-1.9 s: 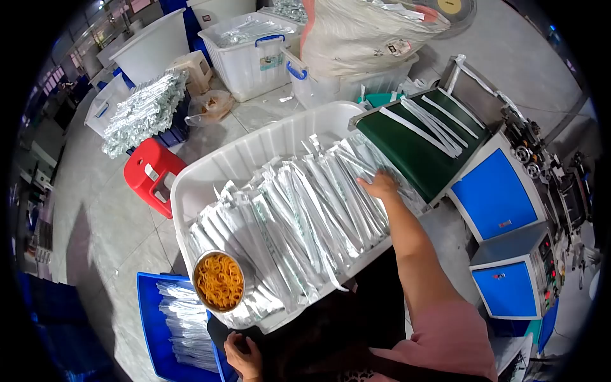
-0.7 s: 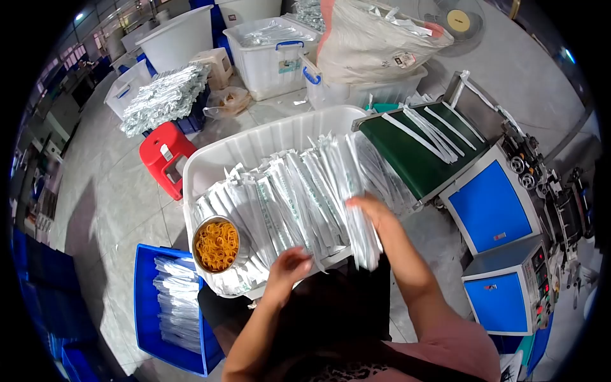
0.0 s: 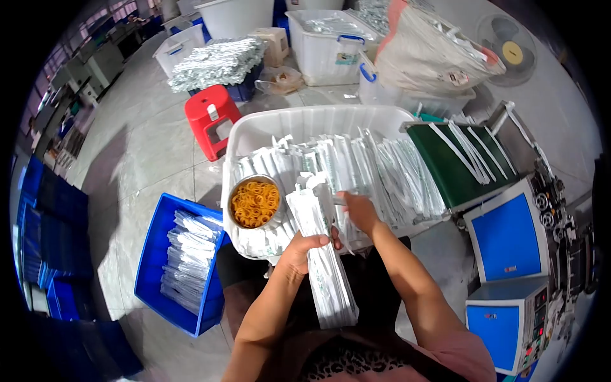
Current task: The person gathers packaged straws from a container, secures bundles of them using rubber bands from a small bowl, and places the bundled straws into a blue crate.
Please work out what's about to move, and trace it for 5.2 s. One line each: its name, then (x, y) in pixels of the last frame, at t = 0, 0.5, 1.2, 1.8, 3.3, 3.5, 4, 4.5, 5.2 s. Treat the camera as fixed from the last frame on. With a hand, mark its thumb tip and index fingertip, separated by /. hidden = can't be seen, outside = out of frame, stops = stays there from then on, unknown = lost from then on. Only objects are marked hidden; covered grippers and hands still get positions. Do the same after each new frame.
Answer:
bundle of wrapped straws: (321, 256) (289, 285) (245, 285) (255, 280) (324, 310) (307, 289) (182, 239) hidden hidden
orange rubber band: hidden hidden hidden hidden (326, 295) (308, 278) hidden hidden hidden
left hand: (325, 240)/(332, 223) (281, 285)/(321, 263) (246, 285)/(262, 259) (258, 273)/(259, 257) (350, 308)/(355, 288) (324, 307)/(326, 281) (182, 243)/(190, 243) (245, 258)/(232, 247) (257, 264)/(250, 254)
right hand: (346, 207)/(341, 194) (272, 237)/(265, 238) (263, 198)/(266, 197) (259, 202)/(254, 196) (339, 287)/(316, 279) (320, 256)/(287, 221) (273, 278)/(266, 260) (330, 210)/(360, 177) (359, 195)/(377, 178)

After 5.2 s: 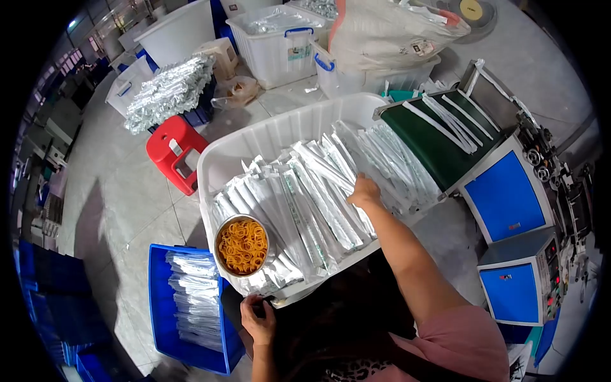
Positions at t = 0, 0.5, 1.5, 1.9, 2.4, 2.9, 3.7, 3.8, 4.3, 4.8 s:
bundle of wrapped straws: (349, 186) (376, 170) (337, 279) (327, 321) (242, 342) (251, 328) (303, 331) (288, 335) (317, 329) (312, 332)
left hand: (264, 304)/(255, 297) (319, 291)/(315, 286) (333, 268)/(342, 249) (330, 323)/(346, 290) (251, 346)/(242, 321) (260, 326)/(252, 308) (318, 355)/(324, 310) (299, 355)/(311, 314) (338, 336)/(339, 298) (332, 347)/(330, 328)
right hand: (348, 201)/(362, 177) (374, 177)/(375, 165) (349, 209)/(355, 195) (302, 282)/(294, 274) (247, 260)/(249, 256) (253, 275)/(252, 273) (314, 220)/(312, 219) (332, 248)/(329, 259) (311, 315)/(282, 278) (303, 313)/(280, 285)

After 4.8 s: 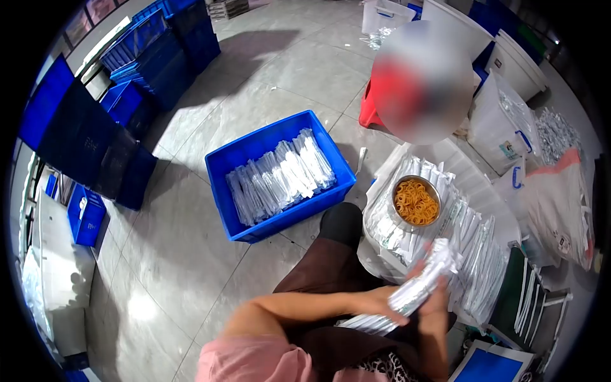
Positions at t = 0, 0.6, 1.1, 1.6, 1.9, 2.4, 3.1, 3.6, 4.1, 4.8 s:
bundle of wrapped straws: (406, 297) (329, 152) hidden hidden hidden hidden hidden hidden hidden hidden
bundle of wrapped straws: hidden hidden hidden hidden (451, 243) (452, 245) (466, 263) (454, 254) (465, 263) (427, 285)
left hand: (404, 320)/(409, 308) (317, 154)/(296, 133) (369, 235)/(373, 218) (368, 234)/(372, 221) (373, 232)/(377, 223) (373, 233)/(375, 225) (478, 256)/(472, 264) (467, 256)/(459, 249) (455, 280)/(465, 267) (428, 295)/(434, 295)
right hand: (439, 279)/(426, 251) (408, 266)/(413, 251) (460, 259)/(463, 267) (459, 240)/(477, 251) (441, 245)/(458, 245) (440, 248)/(460, 245) (467, 267)/(464, 263) (465, 269)/(465, 268) (487, 252)/(497, 246) (465, 246)/(470, 221)

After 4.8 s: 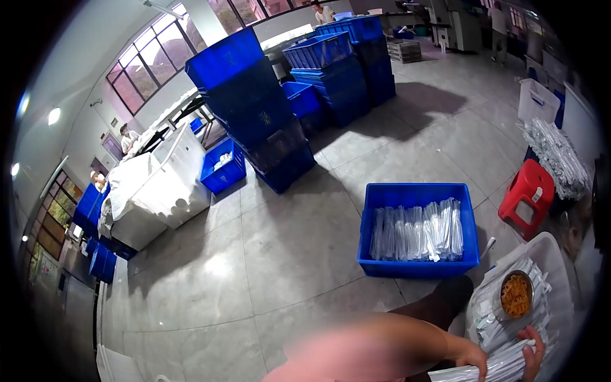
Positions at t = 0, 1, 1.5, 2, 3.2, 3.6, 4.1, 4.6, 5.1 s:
bundle of wrapped straws: (487, 368) (473, 362) (442, 346) (432, 329) (469, 331) (474, 351) (480, 362) (472, 380) outside
few loose wrapped straws: hidden (496, 377) (495, 375) (508, 363) hidden hidden hidden hidden hidden
left hand: (482, 379)/outside (484, 367)/(496, 358) (487, 358)/(491, 354) (479, 336)/(485, 334) (485, 333)/(495, 322) (471, 363)/(488, 360) (476, 375)/(484, 377) outside outside
right hand: (532, 341)/(544, 323) (500, 365)/(502, 366) (498, 369)/(500, 366) (532, 349)/(529, 354) (494, 330)/(497, 327) (531, 329)/(529, 327) (515, 360)/(526, 349) (506, 375)/(523, 360) (503, 374)/(508, 367)

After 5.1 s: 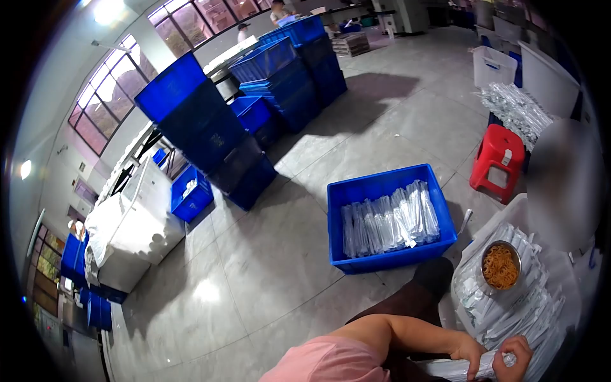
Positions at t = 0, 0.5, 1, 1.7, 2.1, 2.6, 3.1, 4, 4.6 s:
bundle of wrapped straws: (468, 368) (460, 316) (400, 221) stops
bundle of wrapped straws: hidden hidden hidden hidden hidden (508, 314) (514, 317) (513, 331) (486, 355)
left hand: (475, 372)/(486, 369) (435, 358)/(449, 335) (396, 224)/(394, 214) (445, 290)/(451, 285) (446, 291)/(452, 284) (444, 292)/(450, 285) (470, 285)/(474, 264) (524, 331)/(523, 332) (498, 355)/(496, 356)
right hand: (499, 354)/(503, 346) (455, 323)/(461, 305) (507, 328)/(513, 323) (525, 324)/(527, 336) (513, 307)/(521, 326) (502, 306)/(529, 308) (510, 316)/(529, 316) (501, 340)/(529, 329) (459, 373)/(458, 360)

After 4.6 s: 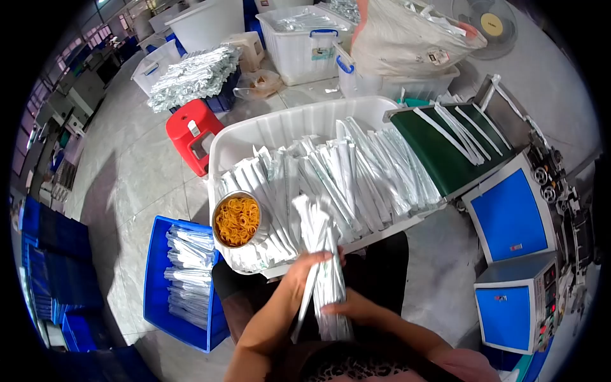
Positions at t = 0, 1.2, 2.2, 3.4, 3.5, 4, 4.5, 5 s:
bundle of wrapped straws: (324, 267) (258, 301) (286, 290) (284, 265) (265, 263) (182, 257) stops
bundle of wrapped straws: hidden hidden hidden hidden hidden hidden (274, 199) (291, 203)
left hand: (330, 255)/(338, 247) (210, 309)/(211, 284) (255, 307)/(273, 289) (285, 335)/(250, 310) (260, 330)/(222, 307) (165, 276)/(156, 274) (216, 240)/(218, 240) (220, 244)/(220, 242)
right hand: (322, 311)/(316, 297) (233, 213)/(235, 212) (307, 280)/(312, 283) (226, 308)/(223, 287) (200, 310)/(195, 282) (298, 232)/(302, 218) (263, 216)/(289, 184) (289, 210)/(309, 179)

